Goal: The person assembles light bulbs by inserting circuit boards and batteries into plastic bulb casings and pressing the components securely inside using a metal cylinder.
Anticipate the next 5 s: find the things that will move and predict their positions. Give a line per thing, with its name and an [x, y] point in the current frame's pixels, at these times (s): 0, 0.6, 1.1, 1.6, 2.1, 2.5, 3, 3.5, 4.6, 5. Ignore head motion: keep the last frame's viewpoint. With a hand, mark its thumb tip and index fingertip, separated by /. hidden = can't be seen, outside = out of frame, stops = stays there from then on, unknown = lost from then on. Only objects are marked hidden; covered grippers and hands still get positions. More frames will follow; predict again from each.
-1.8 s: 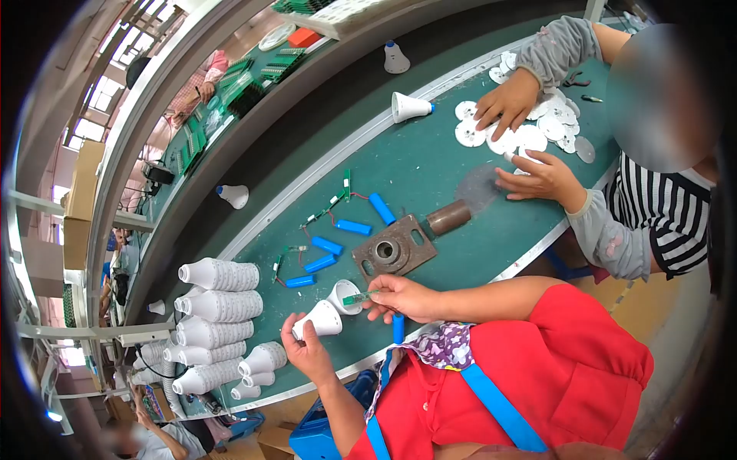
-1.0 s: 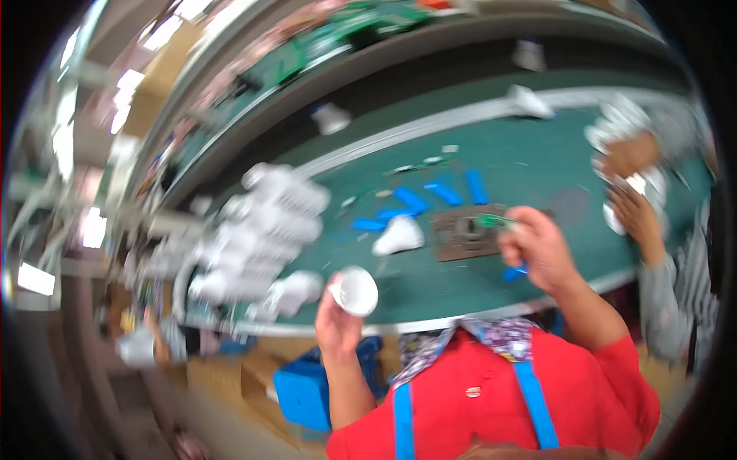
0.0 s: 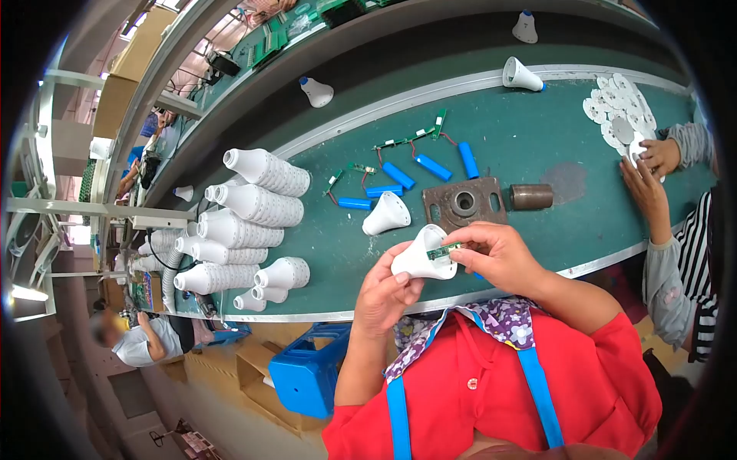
white plastic bulb casing: [423, 255] [434, 259] [438, 263] [439, 262] [441, 266] [438, 265] [433, 255] [414, 249] [417, 263] [410, 277]
blue battery wired to green circuit board: [476, 273] [462, 283] [455, 289] [455, 288] [455, 291] [459, 289] [454, 273] [448, 255] [442, 267] [418, 268]
left hand: [401, 271]/[412, 242] [423, 278]/[410, 246] [424, 279]/[416, 249] [425, 280]/[418, 250] [426, 284]/[419, 254] [425, 283]/[418, 253] [420, 280]/[405, 251] [387, 268]/[393, 250] [399, 277]/[403, 262] [395, 279]/[400, 267]
right hand: [455, 257]/[445, 245] [457, 256]/[445, 255] [454, 262]/[442, 264] [452, 260]/[443, 264] [454, 266]/[442, 265] [458, 269]/[445, 264] [447, 271]/[437, 257] [458, 251]/[455, 239] [452, 284]/[442, 256] [449, 290]/[436, 268]

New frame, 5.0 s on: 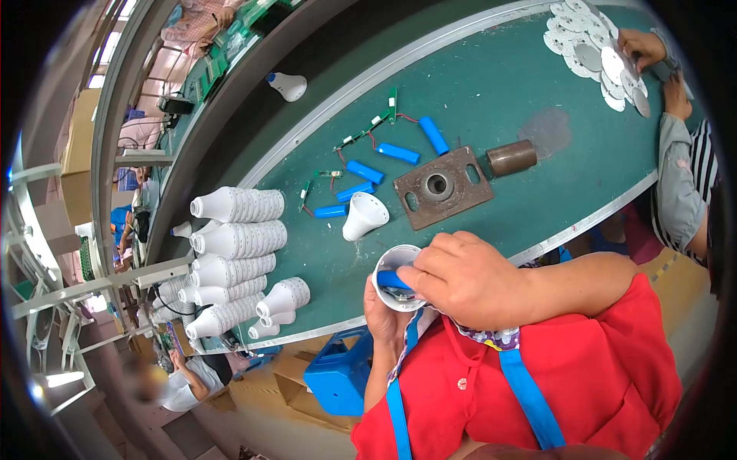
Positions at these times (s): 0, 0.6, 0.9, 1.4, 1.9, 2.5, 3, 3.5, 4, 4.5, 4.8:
white plastic bulb casing: [398, 278] [402, 281] [430, 234] [422, 176] [420, 188] [430, 184] stops
blue battery wired to green circuit board: [393, 279] [401, 272] [433, 233] [426, 209] [418, 184] [431, 180] [427, 180] [427, 181] [431, 185] [434, 184] [434, 192]
brown metal cylinder: [511, 158] [511, 158] [511, 158] [511, 158] [511, 158] [511, 158] [511, 158] [511, 158] [509, 159] [509, 138] [441, 168]
left hand: [382, 284]/[386, 270] [386, 276]/[386, 260] [406, 241]/[407, 215] [415, 192]/[423, 176] [423, 180]/[419, 166] [422, 179]/[417, 164] [421, 180]/[415, 163] [420, 180]/[419, 161] [418, 180]/[420, 162] [443, 200]/[406, 163] [440, 203]/[410, 166]
right hand: [433, 293]/[410, 275] [432, 291]/[415, 270] [458, 253]/[449, 236] [453, 194]/[445, 182] [423, 187]/[406, 161] [441, 147]/[440, 137] [421, 173]/[411, 169] [419, 173]/[409, 166] [525, 172]/[505, 131] [521, 163]/[511, 117] [452, 198]/[420, 154]

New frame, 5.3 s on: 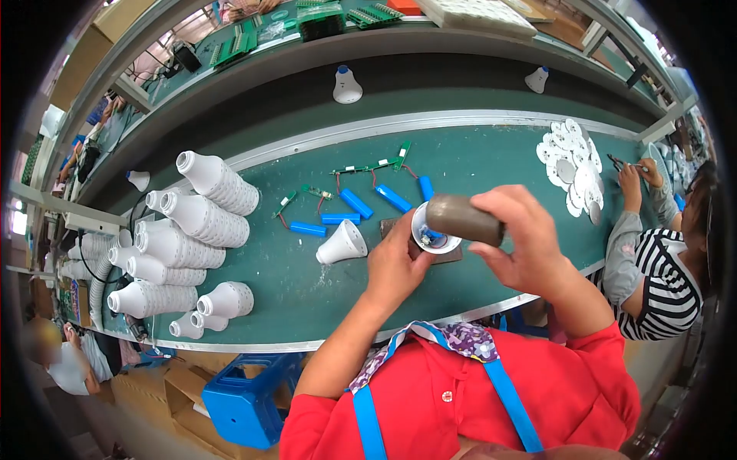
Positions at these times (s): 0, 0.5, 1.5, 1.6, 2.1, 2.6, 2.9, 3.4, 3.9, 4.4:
white plastic bulb casing: [433, 231] [433, 228] [385, 192] [392, 195] [549, 176] [563, 173] [557, 183] stops
blue battery wired to green circuit board: [307, 229] [307, 229] [307, 229] [307, 229] [307, 229] [307, 229] [307, 229] [304, 226] [408, 301] [441, 277]
brown metal cylinder: [464, 220] [447, 230] [492, 233] stops
left hand: [431, 249]/[419, 211] [433, 250]/[419, 213] [391, 199]/[388, 186] [398, 204]/[396, 189] [447, 246]/[439, 211] [357, 276]/[328, 233] [292, 232]/[269, 215] [266, 213]/[262, 211] [367, 272]/[365, 261] [339, 270]/[312, 232]
right hand: [472, 249]/[482, 204] [462, 249]/[466, 209] [501, 237]/[504, 219] [503, 242]/[508, 219] [544, 187]/[563, 171] [569, 184]/[587, 173] [548, 168]/[561, 145] [501, 196]/[500, 176] [388, 280]/[378, 259] [435, 251]/[421, 247]

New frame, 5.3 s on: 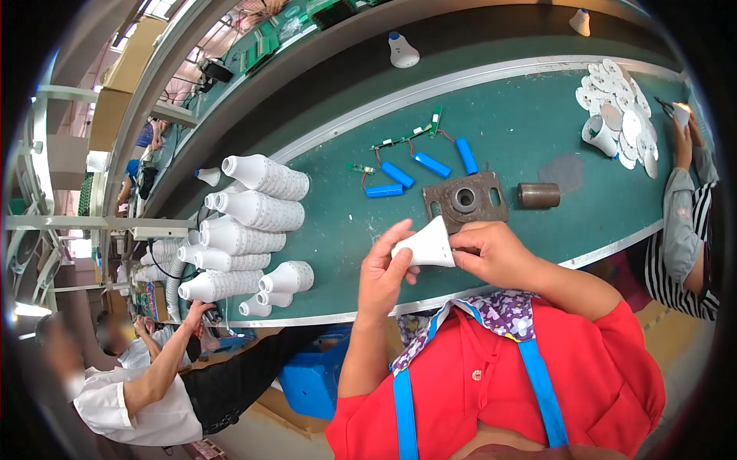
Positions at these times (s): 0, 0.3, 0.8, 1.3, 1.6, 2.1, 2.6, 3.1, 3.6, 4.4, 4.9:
white plastic bulb casing: [427, 245] [440, 250] [441, 250] [436, 250] [438, 254] [443, 256] [444, 257] [439, 261] [434, 250] [395, 245] [411, 242]
blue battery wired to green circuit board: [483, 271] [485, 279] [475, 273] [473, 276] [480, 279] [484, 279] [482, 280] [480, 281] [463, 271] [432, 254] [465, 209]
left hand: [410, 251]/[409, 229] [431, 270]/[420, 232] [425, 271]/[411, 233] [429, 271]/[416, 233] [432, 271]/[423, 242] [437, 272]/[429, 243] [437, 274]/[430, 245] [435, 279]/[429, 248] [428, 275]/[392, 260] [363, 266]/[366, 240] [379, 266]/[385, 244]
right hand: [453, 256]/[446, 247] [451, 257]/[440, 258] [455, 260]/[442, 251] [456, 262]/[445, 257] [456, 260]/[446, 264] [455, 255]/[449, 268] [458, 252]/[450, 266] [464, 266]/[444, 263] [450, 266]/[437, 255] [468, 242]/[462, 252] [467, 222]/[450, 213]

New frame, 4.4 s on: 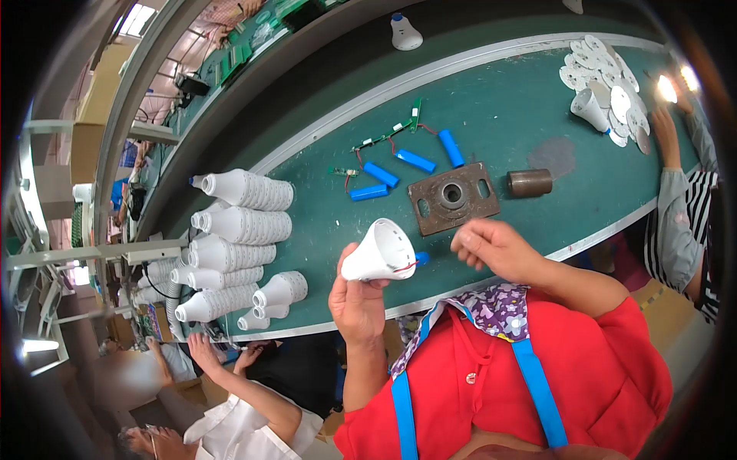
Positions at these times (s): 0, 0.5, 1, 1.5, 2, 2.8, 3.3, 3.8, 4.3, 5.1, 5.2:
white plastic bulb casing: [381, 253] [395, 249] [408, 255] [400, 277] [404, 280] [441, 184] [439, 193] [449, 187] stops
blue battery wired to green circuit board: [420, 258] [451, 209] [440, 254] [408, 281] [420, 268] hidden hidden [453, 190] stops
left hand: [351, 277]/[352, 249] [367, 275]/[372, 252] [391, 275]/[394, 256] [382, 289]/[382, 267] [391, 277]/[391, 258] [427, 195]/[437, 183] [438, 182]/[445, 171] [450, 182]/[449, 170] stops
right hand: [458, 241]/[453, 251] [454, 223]/[435, 214] [450, 269]/[434, 241] [431, 296]/[418, 273] [441, 293]/[430, 270] [472, 203]/[467, 188] [465, 207]/[464, 191] [475, 143]/[467, 127] [471, 164]/[458, 143] [465, 186]/[456, 169] [465, 153]/[450, 132]

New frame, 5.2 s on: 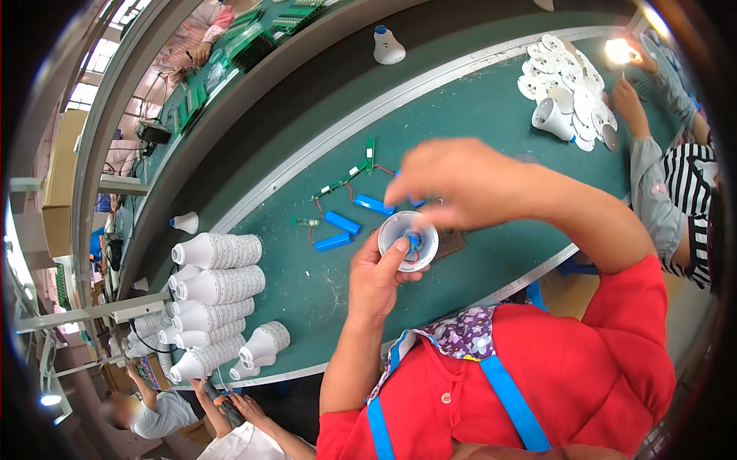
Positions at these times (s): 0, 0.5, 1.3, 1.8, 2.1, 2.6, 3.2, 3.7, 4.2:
brown metal cylinder: [496, 211] [496, 211] [496, 211] [496, 211] [485, 216] [447, 243] [392, 259] [396, 268] [464, 197]
left hand: [404, 240]/[405, 223] [405, 240]/[405, 223] [402, 237]/[406, 223] [402, 239]/[404, 220] [427, 275]/[391, 224] [425, 256]/[394, 225] [416, 257]/[398, 231] stops
right hand: [417, 213]/[399, 195] [430, 212]/[418, 196] [402, 241]/[396, 224] [406, 236]/[402, 216] [489, 234]/[477, 197] [455, 255]/[441, 212] [412, 268]/[391, 234] [419, 277]/[405, 246] [475, 200]/[476, 151]

